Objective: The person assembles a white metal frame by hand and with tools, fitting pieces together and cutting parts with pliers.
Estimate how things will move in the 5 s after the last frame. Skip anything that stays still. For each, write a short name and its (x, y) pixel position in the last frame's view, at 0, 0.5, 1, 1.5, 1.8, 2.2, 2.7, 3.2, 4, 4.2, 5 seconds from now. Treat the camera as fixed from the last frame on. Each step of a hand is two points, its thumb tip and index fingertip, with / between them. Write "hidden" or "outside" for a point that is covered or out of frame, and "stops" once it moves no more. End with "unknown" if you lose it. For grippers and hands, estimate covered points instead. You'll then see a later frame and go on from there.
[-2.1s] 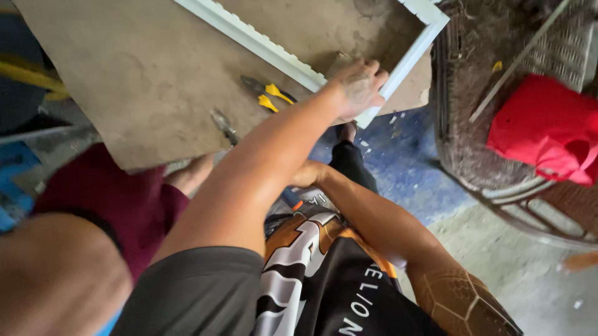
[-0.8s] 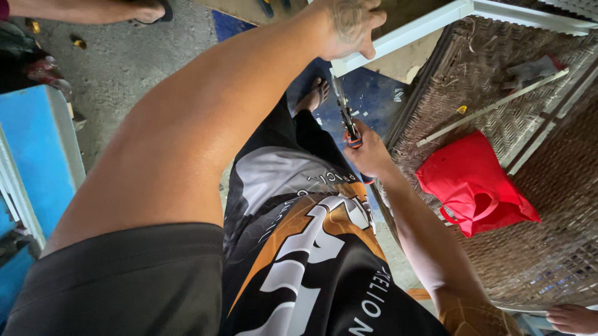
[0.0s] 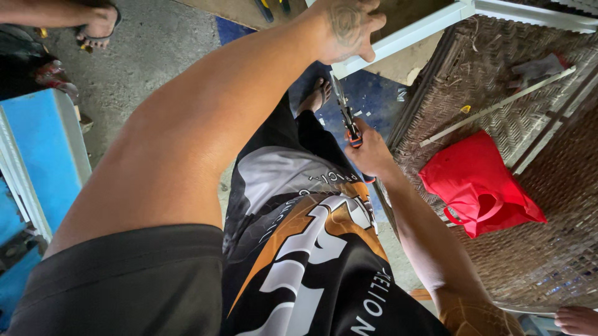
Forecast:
white rectangular metal frame: (378, 19) (379, 20) (380, 19) (380, 20) (379, 23) (379, 22) (380, 20) (381, 19) outside outside outside
tin snips with orange and dark handles: (352, 131) (353, 129) (350, 126) (355, 133) (354, 131) (352, 131) (352, 131) (353, 128) (357, 160) (328, 145) (301, 113)
left hand: (336, 51)/(361, 57) (337, 48)/(364, 57) (335, 48)/(363, 57) (339, 44)/(365, 56) (342, 47)/(371, 58) (341, 46)/(369, 57) (334, 50)/(360, 56) (338, 51)/(365, 57) (349, 51)/(380, 58) (354, 51)/(379, 58) (355, 52)/(380, 51)
right hand: (350, 144)/(351, 134) (351, 143)/(354, 132) (348, 141)/(353, 130) (353, 147)/(359, 137) (352, 145)/(357, 134) (349, 143)/(353, 132) (349, 146)/(352, 137) (348, 141)/(353, 133) (343, 170)/(352, 163) (313, 151)/(322, 148) (285, 113)/(298, 114)

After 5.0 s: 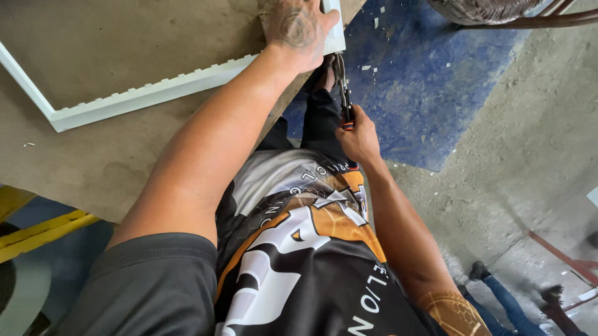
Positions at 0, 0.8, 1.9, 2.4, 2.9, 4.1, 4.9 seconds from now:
white rectangular metal frame: (159, 37) (159, 36) (157, 11) (173, 0) outside outside (204, 2)
tin snips with orange and dark handles: (347, 112) (342, 111) (181, 161) stops
yellow-handled pliers: hidden hidden hidden (281, 123) (339, 88) (359, 69) (331, 83)
right hand: (340, 129)/(346, 116) (333, 125)/(342, 118) (236, 132)/(228, 105) (292, 138)/(294, 121) (339, 110)/(336, 97) (364, 93)/(359, 93) (335, 98)/(331, 80)

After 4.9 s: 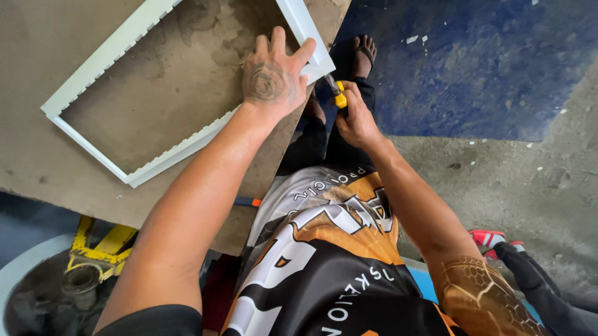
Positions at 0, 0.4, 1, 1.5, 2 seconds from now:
white rectangular metal frame: (187, 75) (187, 69) (168, 76) (152, 100) (156, 104)
yellow-handled pliers: (340, 97) (341, 95) (340, 105) (245, 151) (232, 147)
left hand: (301, 79)/(312, 43) (301, 79)/(312, 40) (299, 79)/(307, 41) (268, 101)/(251, 57) (212, 151)/(194, 125)
right hand: (344, 115)/(334, 98) (343, 109)/(334, 89) (342, 130)/(343, 111) (265, 160)/(254, 148) (299, 57)/(329, 12)

